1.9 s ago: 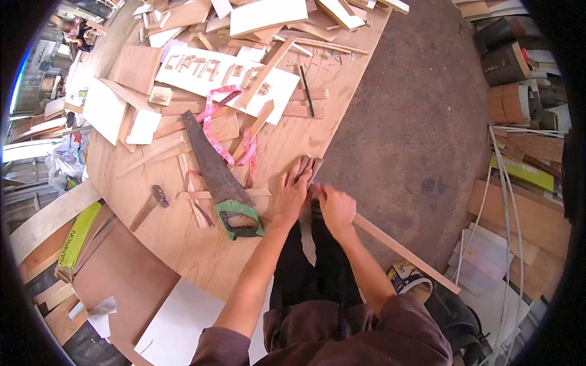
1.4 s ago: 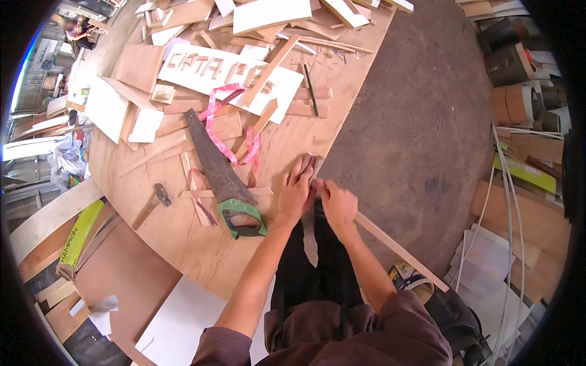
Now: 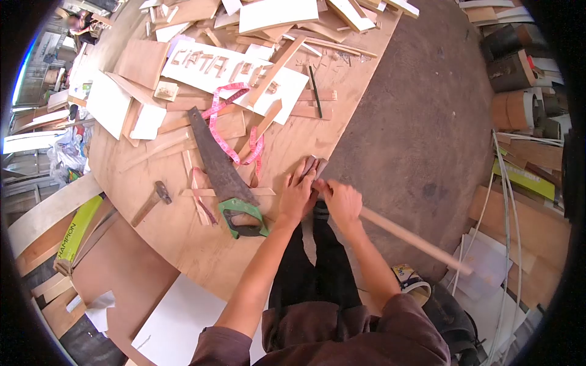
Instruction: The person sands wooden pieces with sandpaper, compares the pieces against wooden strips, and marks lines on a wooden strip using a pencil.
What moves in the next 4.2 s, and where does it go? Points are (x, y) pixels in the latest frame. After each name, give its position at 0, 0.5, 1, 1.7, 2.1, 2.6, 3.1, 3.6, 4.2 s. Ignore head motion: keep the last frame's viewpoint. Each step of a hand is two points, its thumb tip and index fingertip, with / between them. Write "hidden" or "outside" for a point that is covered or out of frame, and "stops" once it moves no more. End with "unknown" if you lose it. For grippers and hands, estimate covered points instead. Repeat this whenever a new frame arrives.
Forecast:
long thin wooden strip: (394, 228) (390, 232) (363, 257) (254, 117) (280, 29) (403, 32) (263, 60) (163, 249) (146, 285)
reddish-brown sandpaper sheet: (312, 168) (314, 165) (290, 185) (246, 144) (252, 91) (249, 64) (239, 76) stops
left hand: (312, 186)/(314, 168) (313, 185)/(314, 172) (286, 208)/(280, 194) (228, 165)/(210, 147) (250, 83)/(235, 61) (239, 32)/(241, 34) (141, 178)/(111, 171) (159, 276)/(146, 268) (163, 279)/(149, 271)
right hand: (320, 183)/(329, 190) (322, 179)/(330, 186) (327, 216)/(328, 212) (266, 148)/(254, 120) (278, 40)/(275, 26) (242, 20)/(249, 25) (210, 124)/(199, 107) (181, 239)/(162, 220) (134, 276)/(131, 259)

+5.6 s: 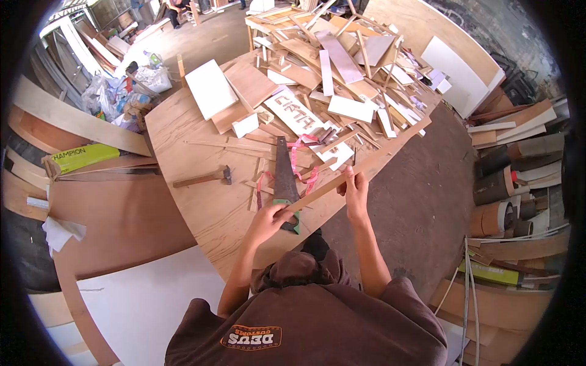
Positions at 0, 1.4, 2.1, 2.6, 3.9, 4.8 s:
long thin wooden strip: (357, 169) (400, 121) (360, 109) (320, 163) (300, 171) (335, 158)
reddish-brown sandpaper sheet: (326, 136) (336, 127) (307, 167) (272, 213) (278, 225) (298, 220)
left hand: (292, 213)/(290, 206) (338, 133)/(331, 130) (306, 176)/(292, 162) (275, 218)/(262, 210) (241, 224)/(241, 213) (275, 224)/(277, 221)
right hand: (348, 166)/(341, 174) (363, 132)/(362, 133) (321, 165)/(325, 160) (294, 212)/(300, 204) (303, 226)/(305, 223) (327, 215)/(335, 216)

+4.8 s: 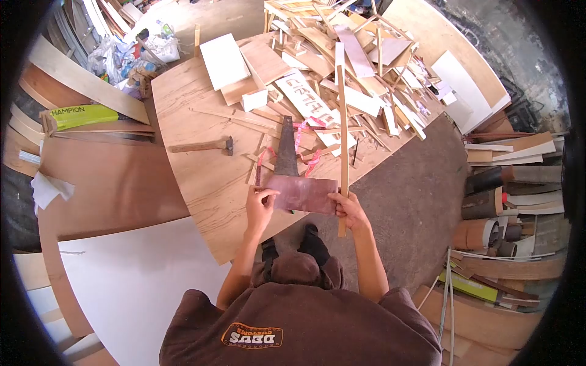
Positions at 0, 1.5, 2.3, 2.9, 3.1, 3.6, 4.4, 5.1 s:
long thin wooden strip: (344, 139) (257, 111) (273, 144) (289, 160) (284, 155) (291, 162) (313, 147) (335, 185)
reddish-brown sandpaper sheet: (300, 194) (238, 196) (231, 200) (232, 200) (233, 200) (239, 194) (245, 192) (248, 191)
left hand: (276, 196)/(278, 193) (228, 207)/(222, 198) (229, 209)/(222, 200) (232, 210)/(226, 198) (234, 211)/(228, 198) (234, 216)/(234, 207) (243, 210)/(239, 198) (257, 205)/(249, 191)
right hand: (329, 194)/(337, 196) (257, 173)/(261, 176) (232, 178)/(235, 191) (241, 183)/(241, 195) (240, 181)/(241, 194) (246, 180)/(247, 194) (258, 177)/(258, 190) (273, 190)/(271, 202)

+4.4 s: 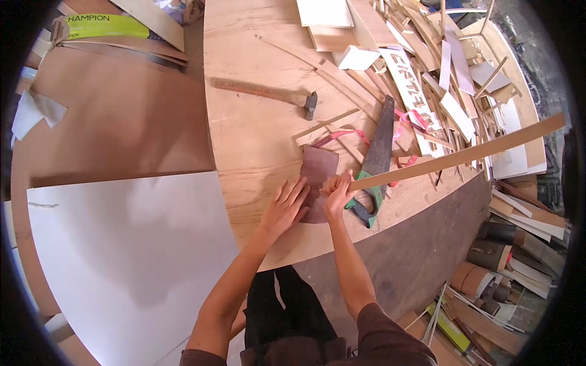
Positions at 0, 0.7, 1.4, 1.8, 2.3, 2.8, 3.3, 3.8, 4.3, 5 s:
long thin wooden strip: (444, 162) (450, 221) (443, 208) (442, 193) (449, 208) (449, 207) (444, 166) (441, 173) (442, 186) (448, 180)
left hand: (306, 206)/(307, 187) (326, 203)/(322, 180) (327, 211)/(327, 189) stops
right hand: (350, 169)/(341, 185) (364, 194)/(351, 208) (360, 185)/(350, 200) (361, 177)/(351, 192) (363, 187)/(353, 203) (360, 185)/(351, 201) (360, 176)/(352, 192) (358, 171)/(350, 189) (357, 175)/(350, 192) (358, 189)/(348, 206)

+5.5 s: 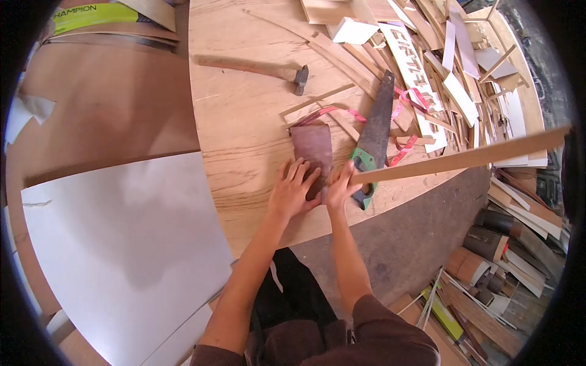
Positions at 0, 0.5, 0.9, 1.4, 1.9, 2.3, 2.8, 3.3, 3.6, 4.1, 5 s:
long thin wooden strip: (449, 163) (443, 184) (444, 198) (442, 213) (443, 236) (444, 233) (444, 236) (452, 207) (457, 231) (477, 267) (469, 365)
reddish-brown sandpaper sheet: (313, 162) (313, 163) (312, 164) (312, 162) (312, 163) (313, 163) (313, 163) (314, 165) (313, 175) (326, 182) (326, 182)
left hand: (318, 194)/(318, 168) (317, 193)/(317, 171) (317, 194)/(317, 172) (317, 194)/(317, 171) (318, 193)/(317, 171) (318, 193)/(318, 171) (318, 193)/(317, 171) (318, 188)/(317, 170) (314, 203)/(320, 186) (418, 309)/(437, 272) outside
right hand: (352, 161)/(341, 179) (353, 160)/(344, 177) (357, 163)/(346, 179) (348, 165)/(340, 182) (348, 183)/(338, 199) (347, 182)/(339, 197) (350, 189)/(338, 204) (399, 181)/(383, 199) (437, 210)/(420, 231) (472, 243)/(457, 274) outside

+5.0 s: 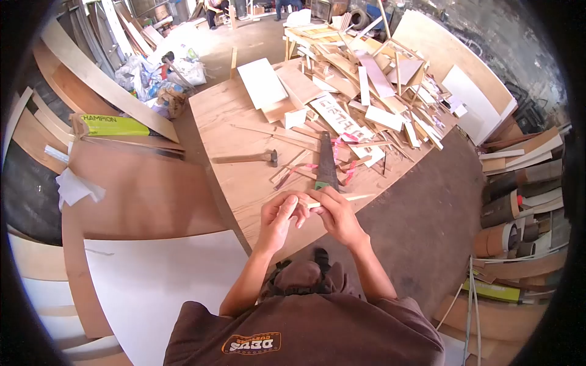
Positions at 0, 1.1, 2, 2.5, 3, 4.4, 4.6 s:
long thin wooden strip: (339, 200) (366, 263) (364, 245) (366, 186) (374, 201) (334, 189) (347, 183)
reddish-brown sandpaper sheet: (297, 201) (297, 201) (297, 201) (297, 201) (295, 208) (371, 139) (384, 172)
left hand: (293, 199)/(307, 200) (287, 216)/(286, 211) (289, 219)/(291, 216) (294, 202)/(295, 200) (293, 208)/(284, 217) (346, 152)/(336, 135) (357, 173)/(356, 163)
right hand: (312, 210)/(308, 194) (300, 220)/(303, 218) (305, 238)/(306, 223) (320, 205)/(327, 191) (319, 197)/(320, 191) (362, 152)/(367, 146) (379, 175)/(384, 169)

